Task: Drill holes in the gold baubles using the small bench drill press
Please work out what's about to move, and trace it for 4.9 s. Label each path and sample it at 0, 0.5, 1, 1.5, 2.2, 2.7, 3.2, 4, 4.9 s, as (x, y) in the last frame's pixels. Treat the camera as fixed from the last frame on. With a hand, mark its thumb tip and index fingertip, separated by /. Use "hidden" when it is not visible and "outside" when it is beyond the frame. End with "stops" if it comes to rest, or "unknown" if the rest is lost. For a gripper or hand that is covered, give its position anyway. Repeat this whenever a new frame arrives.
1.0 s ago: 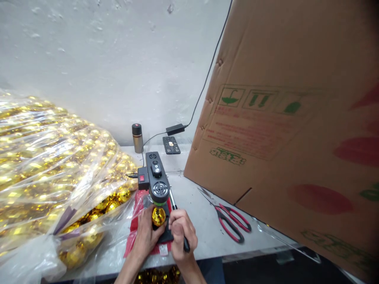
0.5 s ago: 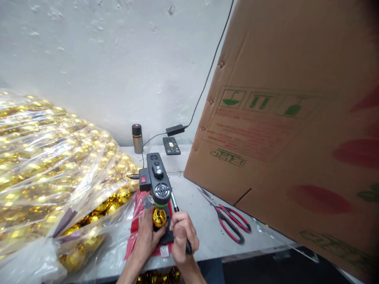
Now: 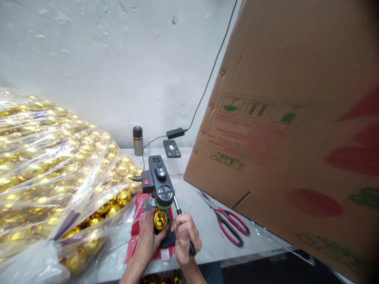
gold bauble: (160, 220) (159, 221) (159, 223) (154, 262) hidden hidden hidden hidden hidden
gold bauble: hidden hidden hidden hidden (130, 195) (143, 215) (152, 217) (159, 220) (160, 221)
left hand: (162, 225)/(157, 211) (163, 223)/(159, 209) (163, 222)/(158, 207) (127, 208)/(128, 201) (135, 196)/(129, 195) (143, 210)/(141, 203) (154, 220)/(149, 208) (162, 226)/(156, 210) (161, 227)/(158, 212)
right hand: (182, 228)/(175, 237) (182, 226)/(174, 235) (180, 229)/(172, 237) (180, 213)/(175, 229) (180, 218)/(176, 237) (180, 218)/(176, 236) (180, 219)/(177, 236) (182, 225)/(177, 239) (183, 230)/(175, 239)

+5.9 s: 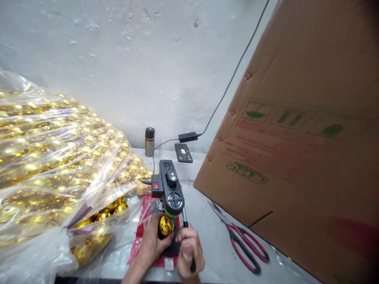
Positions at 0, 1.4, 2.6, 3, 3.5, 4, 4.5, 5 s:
drill press lever handle: (187, 234) (193, 234) (194, 237) (193, 238) (192, 238) (192, 237) (184, 236) (198, 233)
gold bauble: hidden (124, 203) (165, 226) (166, 227) (166, 228) (166, 228) (166, 228) (161, 243)
left hand: (169, 232)/(165, 217) (129, 205)/(123, 192) (168, 232)/(165, 218) (167, 233)/(165, 218) (169, 234)/(166, 218) (169, 234)/(166, 219) (168, 234)/(165, 220) (162, 249)/(156, 227)
right hand: (188, 244)/(178, 251) (190, 228)/(185, 245) (192, 233)/(184, 250) (190, 241)/(180, 248) (192, 244)/(182, 253) (190, 243)/(182, 253) (184, 247)/(176, 250) (191, 224)/(187, 240)

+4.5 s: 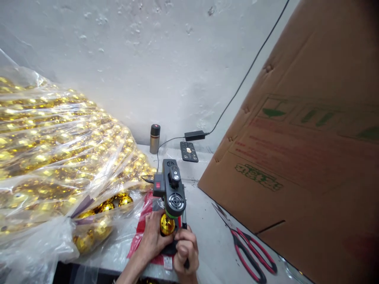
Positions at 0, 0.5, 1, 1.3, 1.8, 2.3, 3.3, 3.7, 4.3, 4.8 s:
drill press lever handle: (185, 235) (200, 236) (194, 236) (194, 237) (198, 237) (198, 238) (194, 239) stops
gold bauble: (168, 225) (162, 240) hidden hidden hidden hidden hidden hidden hidden hidden
gold bauble: (125, 201) (125, 201) (127, 199) (130, 201) (153, 224) (164, 226) (167, 224) stops
left hand: (170, 231)/(167, 217) (163, 245)/(157, 223) (129, 199)/(125, 197) (131, 203)/(129, 193) (154, 217)/(148, 207) (165, 230)/(161, 211) (170, 230)/(167, 214) (170, 231)/(166, 217) stops
right hand: (185, 247)/(176, 248) (193, 225)/(187, 241) (191, 232)/(183, 247) (189, 232)/(182, 248) (193, 224)/(184, 239) (193, 229)/(183, 243) (193, 240)/(183, 253) (193, 238)/(183, 253) (191, 243)/(181, 251) (193, 245)/(181, 252)

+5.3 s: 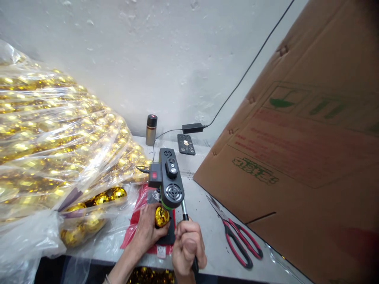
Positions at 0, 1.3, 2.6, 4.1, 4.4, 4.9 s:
gold bauble: (119, 194) (121, 194) (159, 217) stops
left hand: (164, 222)/(161, 211) (116, 193)/(123, 187) (160, 221)/(156, 206) (162, 223)/(159, 207) stops
right hand: (187, 239)/(175, 246) (188, 227)/(181, 248) (188, 225)/(179, 239) (186, 236)/(175, 242) stops

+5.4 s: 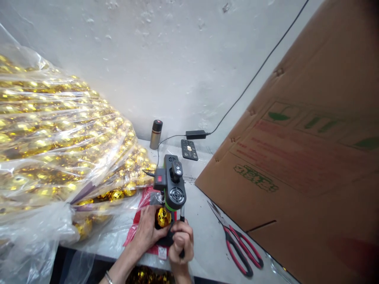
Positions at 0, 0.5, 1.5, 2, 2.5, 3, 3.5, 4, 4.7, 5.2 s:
drill press lever handle: (182, 229) (201, 226) (196, 227) (196, 228) (196, 229) (193, 231) stops
gold bauble: (163, 217) (160, 226) hidden hidden hidden hidden hidden hidden hidden hidden
gold bauble: (130, 189) hidden hidden (159, 216) (162, 217) stops
left hand: (166, 224)/(161, 209) (159, 237)/(159, 217) unknown
right hand: (181, 236)/(172, 239) (195, 214)/(186, 226) (193, 218)/(184, 232) (192, 218)/(183, 232) (191, 221)/(184, 233) (192, 227)/(182, 240) (190, 233)/(180, 241) stops

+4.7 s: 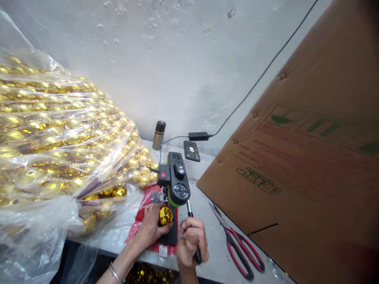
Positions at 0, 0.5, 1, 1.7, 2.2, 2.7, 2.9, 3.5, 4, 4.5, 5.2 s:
drill press lever handle: (193, 228) (192, 227) (182, 223) (194, 226) (195, 228) (196, 227) (197, 226) (200, 224) (200, 226) (194, 227) (193, 228)
gold bauble: (166, 216) (166, 215) (165, 215) (145, 279) hidden hidden hidden hidden hidden hidden hidden
gold bauble: (120, 192) (120, 192) (120, 192) (129, 192) (135, 192) (159, 214) (161, 213) (162, 212) (164, 215) stops
left hand: (167, 223)/(167, 208) (168, 224)/(166, 207) (169, 223)/(167, 208) (121, 192)/(122, 188) (141, 193)/(136, 183) (161, 222)/(160, 204) (162, 220)/(163, 203) (163, 220)/(164, 203) (169, 221)/(166, 208) (167, 224)/(167, 209) (167, 225)/(166, 210)
right hand: (192, 231)/(182, 238) (191, 232)/(181, 239) (178, 234)/(173, 235) (192, 223)/(185, 236) (192, 221)/(185, 236) (194, 220)/(184, 230) (194, 221)/(185, 231) (197, 214)/(186, 227) (196, 218)/(186, 229) (190, 230)/(180, 237) (193, 233)/(182, 241)

